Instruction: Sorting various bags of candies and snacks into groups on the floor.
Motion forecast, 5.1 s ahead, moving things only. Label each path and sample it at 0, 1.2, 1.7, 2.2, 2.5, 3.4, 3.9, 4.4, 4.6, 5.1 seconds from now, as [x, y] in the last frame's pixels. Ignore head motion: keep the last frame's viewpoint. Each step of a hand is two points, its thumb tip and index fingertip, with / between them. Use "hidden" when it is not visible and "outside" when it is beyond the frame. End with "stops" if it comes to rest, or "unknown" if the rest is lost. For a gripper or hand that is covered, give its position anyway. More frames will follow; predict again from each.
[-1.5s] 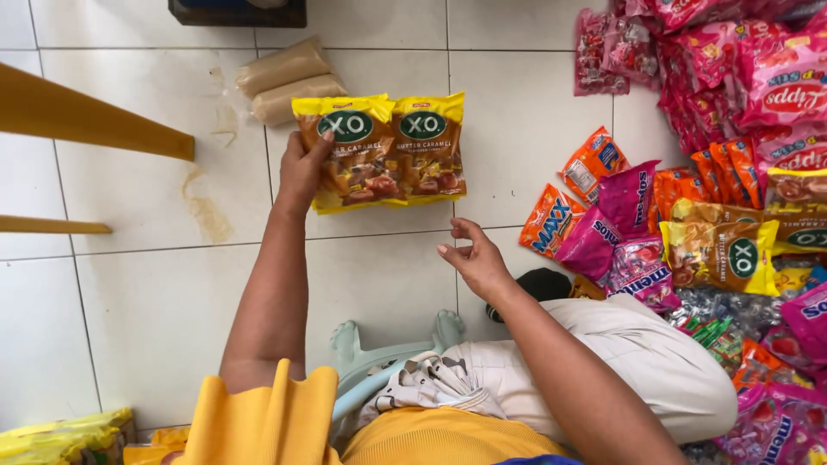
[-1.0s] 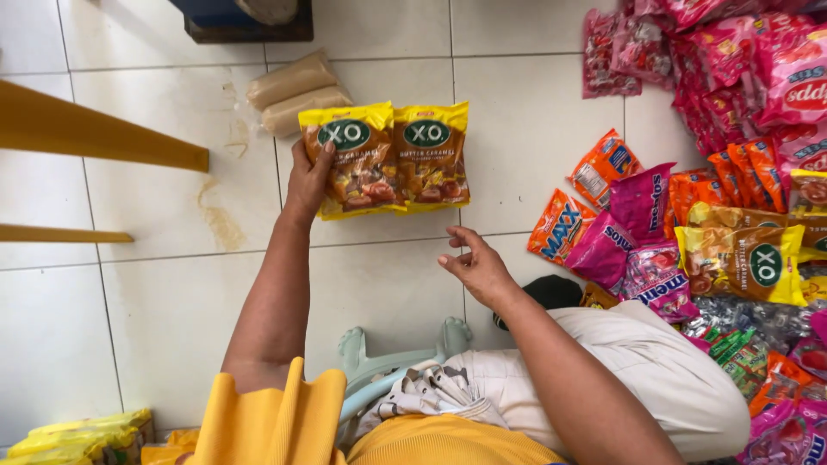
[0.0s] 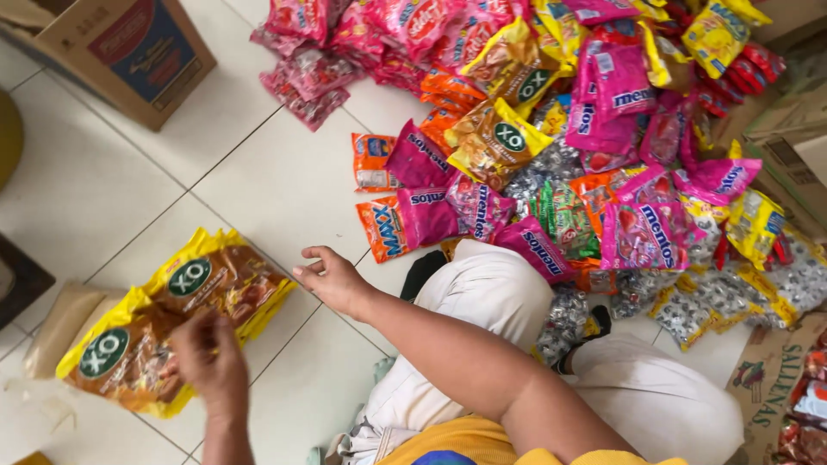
yellow XO butter caramel bag: [665, 58] [665, 58] [661, 52] [646, 108] [651, 153] [635, 215] [653, 213] [664, 160] [647, 134] [629, 116]
yellow XO butter caramel bag: [498, 142] [498, 142] [498, 142] [498, 142] [498, 142] [498, 142] [498, 142] [498, 142] [498, 142] [516, 173]
left hand: [225, 317]/[214, 312] [614, 133]/[614, 134] [594, 125]/[592, 126] [599, 122]/[593, 128] [620, 158]/[598, 126] [676, 178]/[688, 124] [661, 201]/[664, 171] [661, 161]/[663, 124] [632, 148]/[654, 106] [615, 126]/[625, 96]
right hand: [296, 271]/[304, 255] [620, 184]/[614, 182] [636, 83]/[667, 60] [621, 143]/[622, 144] [684, 179]/[683, 176] [648, 229]/[654, 208] [742, 191]/[705, 180] [664, 170]/[635, 162] [557, 170]/[548, 171] [539, 177]/[535, 174]

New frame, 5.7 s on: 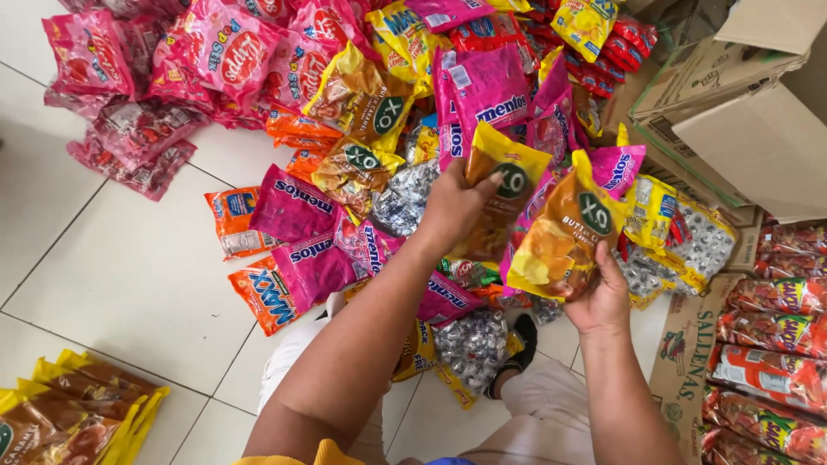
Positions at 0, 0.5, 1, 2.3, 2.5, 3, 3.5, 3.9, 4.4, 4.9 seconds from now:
yellow XO butter caramel bag: [498, 191] [515, 220] [488, 229] hidden hidden hidden hidden hidden hidden hidden
yellow XO butter caramel bag: [569, 232] [556, 230] [539, 241] [411, 220] [277, 230] [84, 419] [41, 459] [42, 459] outside [27, 439]
left hand: [496, 176]/[481, 167] [542, 217]/[524, 186] [541, 207]/[500, 186] [400, 136]/[388, 124] [225, 217]/[200, 201] [32, 448]/[9, 445] outside outside outside outside
right hand: [601, 242]/[584, 222] [562, 245]/[555, 222] [552, 256]/[575, 226] [414, 243]/[431, 200] [300, 283]/[320, 206] [131, 429]/[123, 377] [120, 434]/[76, 396] [131, 443]/[99, 395] [145, 444]/[99, 413] [156, 431]/[114, 397]

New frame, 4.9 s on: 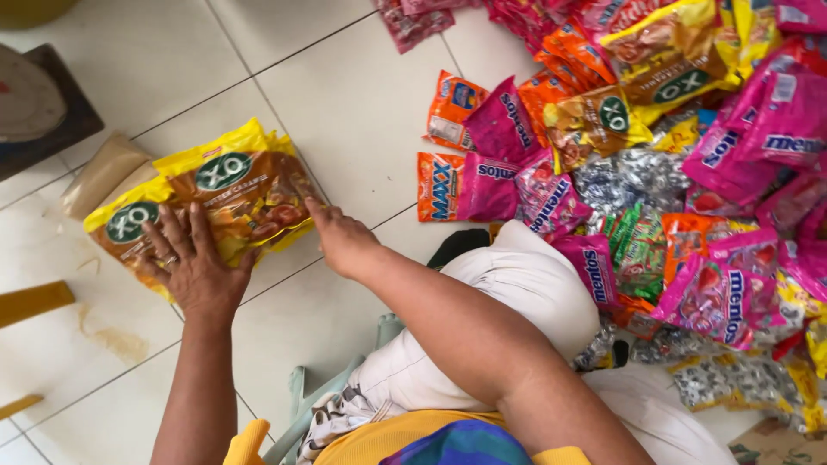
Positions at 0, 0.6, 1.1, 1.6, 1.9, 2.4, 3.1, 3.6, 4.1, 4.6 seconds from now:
pink Mentos bag: [724, 292] [724, 292] [724, 292] [724, 292] [724, 292] [709, 336] [805, 367] [721, 356] [742, 362] [752, 372]
pink Mentos bag: [591, 269] [591, 269] [591, 269] [591, 269] [591, 269] [591, 269] [591, 269] [591, 269] [568, 305] [690, 289]
left hand: [260, 255]/[193, 204] [276, 237]/[228, 197] [369, 199]/[370, 187] [659, 298]/[673, 293] [746, 351]/[765, 352] [700, 327]/[715, 288] [767, 351]/[774, 309] [727, 323]/[732, 310] [561, 274]/[572, 265] [663, 289]/[653, 278]
right hand: [324, 244]/[313, 196] [336, 238]/[321, 199] [407, 196]/[410, 142] [720, 352]/[754, 326] [761, 380]/[783, 368] [816, 416]/outside outside [746, 365]/[757, 356] [740, 369]/[759, 369] [754, 378]/[777, 379]

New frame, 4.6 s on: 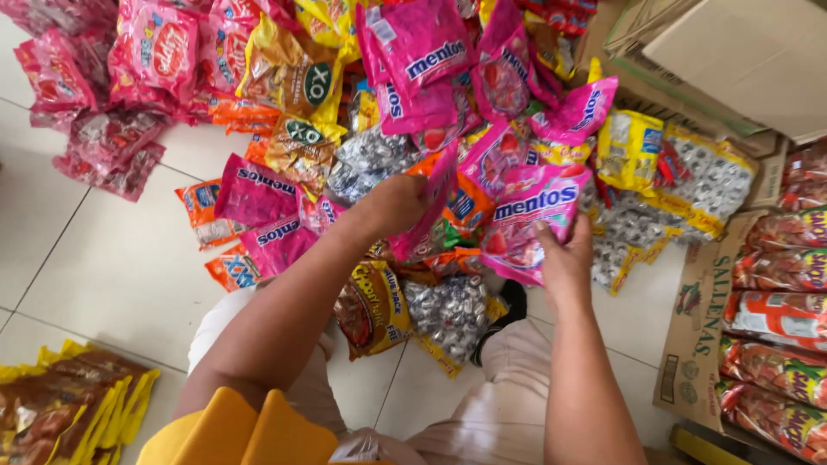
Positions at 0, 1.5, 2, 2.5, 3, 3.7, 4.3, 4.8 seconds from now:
pink Mentos bag: [426, 200] [526, 225] [426, 280] [470, 219] [483, 223] [487, 223] [471, 207] [196, 256]
left hand: [430, 210]/[424, 205] [403, 159]/[408, 132] [467, 247]/[478, 209] [486, 181]/[450, 116] [494, 200]/[467, 137] [492, 196]/[473, 134] [479, 216]/[454, 149] [250, 256]/[221, 220]
right hand: [538, 223]/[554, 208] [540, 228]/[559, 199] [461, 277]/[465, 251] [508, 228]/[536, 183] [527, 215]/[562, 178] [521, 211]/[544, 174] [509, 187]/[508, 174] [283, 263]/[289, 210]

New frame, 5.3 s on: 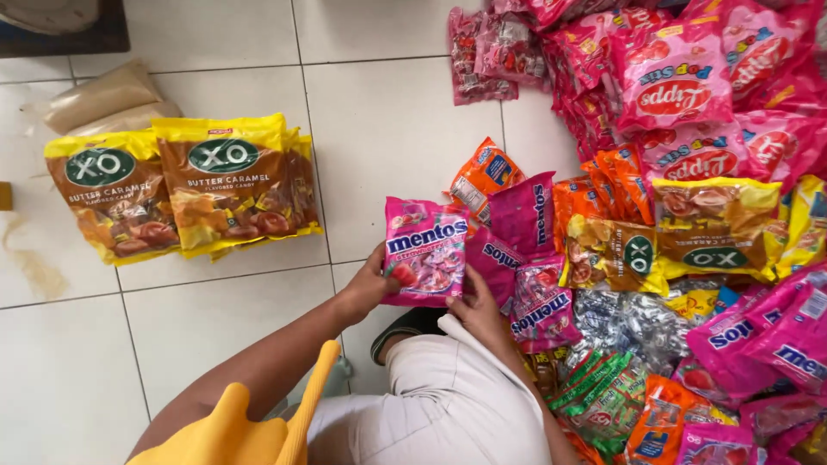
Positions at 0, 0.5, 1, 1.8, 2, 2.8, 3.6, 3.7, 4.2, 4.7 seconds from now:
pink Mentos bag: [425, 251] [384, 204] [365, 189] [357, 203] stops
pink Mentos bag: [492, 262] [492, 262] [492, 262] [499, 289] [490, 291] [529, 312] [470, 294] [467, 288] [459, 260] [473, 355]
pink Mentos bag: [543, 306] [543, 306] [543, 306] [543, 306] [543, 306] hidden [549, 322] [547, 320] [539, 320] [519, 314]
left hand: [401, 287]/[400, 241] [360, 250]/[349, 209] [375, 248]/[403, 217] [491, 272]/[497, 246] [484, 267]/[491, 252] [521, 309]/[519, 279] [474, 305]/[479, 289] [473, 301]/[478, 286] [461, 275]/[463, 259] [515, 344]/[524, 305]
right hand: [447, 300]/[465, 264] [432, 290]/[450, 249] [456, 315]/[467, 291] [483, 343]/[485, 331] [493, 339]/[492, 331] [583, 336]/[573, 314] [575, 353]/[593, 343] [567, 351]/[592, 337] [556, 350]/[565, 344] [541, 315]/[540, 293]

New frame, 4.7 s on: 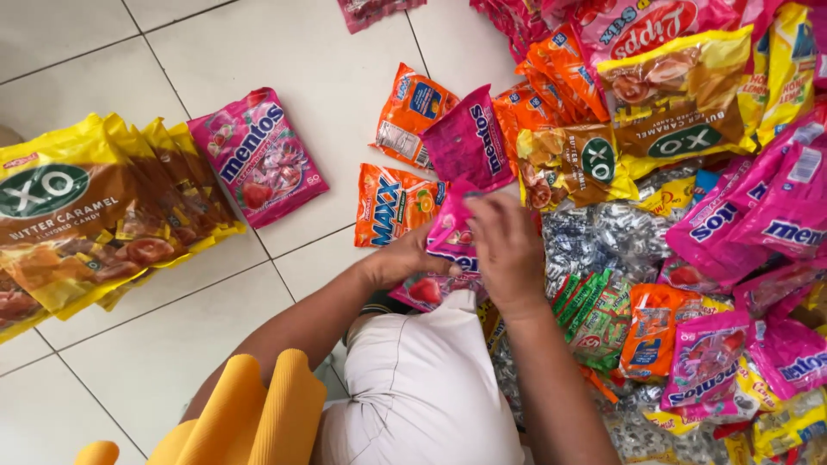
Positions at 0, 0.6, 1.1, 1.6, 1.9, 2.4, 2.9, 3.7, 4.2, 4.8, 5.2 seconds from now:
pink Mentos bag: [459, 232] [416, 219] [309, 171] [263, 152] [242, 159] [270, 165] stops
pink Mentos bag: [468, 139] [468, 139] [468, 139] [468, 139] [468, 139] [491, 154] [530, 217] [604, 278] [628, 271] [615, 263] [599, 276]
pink Mentos bag: [795, 200] [795, 200] [795, 200] [795, 200] [795, 200] [795, 200] [795, 200] [795, 200] outside outside [752, 323]
left hand: [456, 267]/[465, 221] [398, 245]/[399, 221] [304, 228]/[274, 185] [300, 218]/[302, 176] [316, 198]/[327, 174] [460, 143]/[458, 125] [493, 244]/[493, 218] [543, 230]/[558, 257] [579, 278]/[584, 271] [573, 279]/[584, 261] [563, 284]/[573, 273]
right hand: [473, 230]/[466, 206] [439, 256]/[444, 235] [356, 231]/[376, 176] [397, 251]/[403, 225] [402, 255]/[406, 234] [457, 253]/[463, 239] [501, 245]/[502, 235] [575, 308]/[579, 283] [722, 270]/[810, 270] [687, 321]/[718, 298] [689, 342]/[702, 324]

